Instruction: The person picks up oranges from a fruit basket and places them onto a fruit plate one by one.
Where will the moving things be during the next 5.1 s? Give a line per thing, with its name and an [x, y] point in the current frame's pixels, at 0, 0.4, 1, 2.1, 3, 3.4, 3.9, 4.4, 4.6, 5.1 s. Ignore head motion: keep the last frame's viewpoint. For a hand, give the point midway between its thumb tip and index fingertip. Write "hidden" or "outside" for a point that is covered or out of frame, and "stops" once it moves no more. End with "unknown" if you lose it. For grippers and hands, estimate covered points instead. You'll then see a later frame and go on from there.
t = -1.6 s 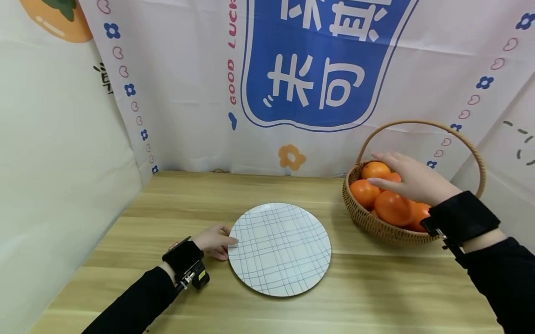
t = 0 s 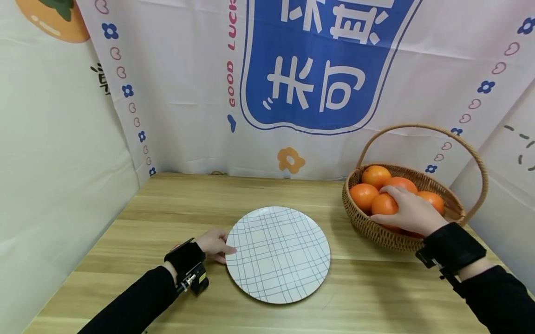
orange: [385, 208] [378, 196] [299, 196] [246, 231] [244, 232] [246, 233] stops
right hand: [367, 207] [359, 193] [282, 195] [229, 230] [227, 229] [227, 220] [256, 194] [322, 174] [353, 177] [397, 199]

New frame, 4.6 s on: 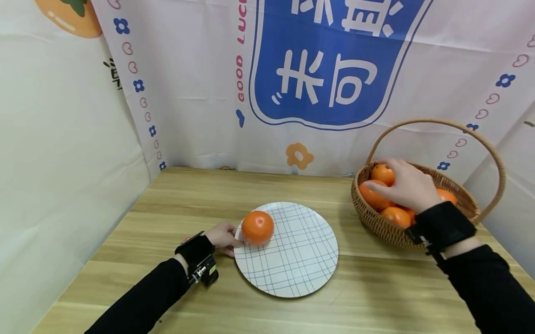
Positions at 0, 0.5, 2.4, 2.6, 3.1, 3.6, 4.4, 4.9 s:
orange: [434, 222] [434, 222] hidden [425, 203] [373, 194] [318, 200] [281, 213] [278, 213]
right hand: [364, 173] [409, 196] unknown

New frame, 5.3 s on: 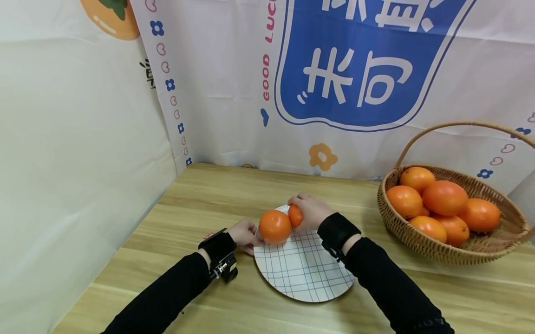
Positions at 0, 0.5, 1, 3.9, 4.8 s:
orange: [298, 215] [302, 214] [303, 210] [302, 205] [302, 205]
right hand: [284, 217] [281, 204] [283, 199] [422, 196] [421, 181]

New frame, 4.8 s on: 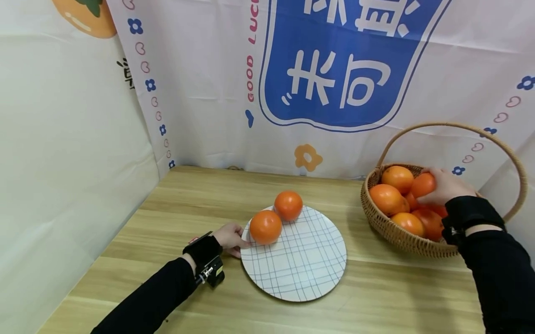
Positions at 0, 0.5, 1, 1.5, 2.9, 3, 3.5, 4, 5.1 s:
orange: [425, 187] [402, 173] [330, 198] [286, 250] [263, 261] [263, 260] [260, 257] stops
right hand: [401, 179] [385, 175] [317, 199] [272, 251] [248, 262] [249, 262] [252, 247] [287, 214] [371, 180]

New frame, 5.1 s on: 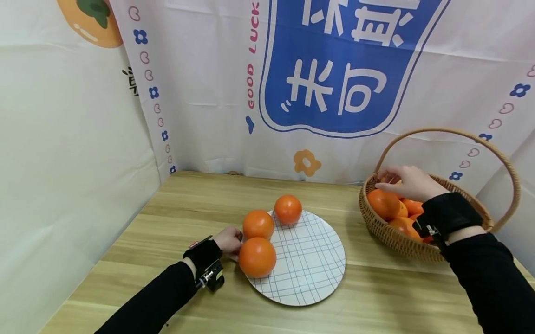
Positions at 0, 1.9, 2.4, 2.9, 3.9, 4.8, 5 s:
orange: [383, 203] hidden hidden [378, 182] [289, 228] [283, 236] [283, 236]

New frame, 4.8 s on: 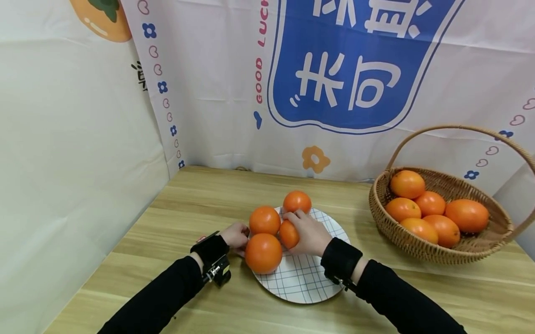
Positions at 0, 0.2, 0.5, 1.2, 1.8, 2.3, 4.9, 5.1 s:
orange: [290, 234] [290, 234] [291, 234] [311, 228] stops
right hand: [278, 234] [277, 234] [278, 232] [296, 204] [363, 163] [408, 166] unknown

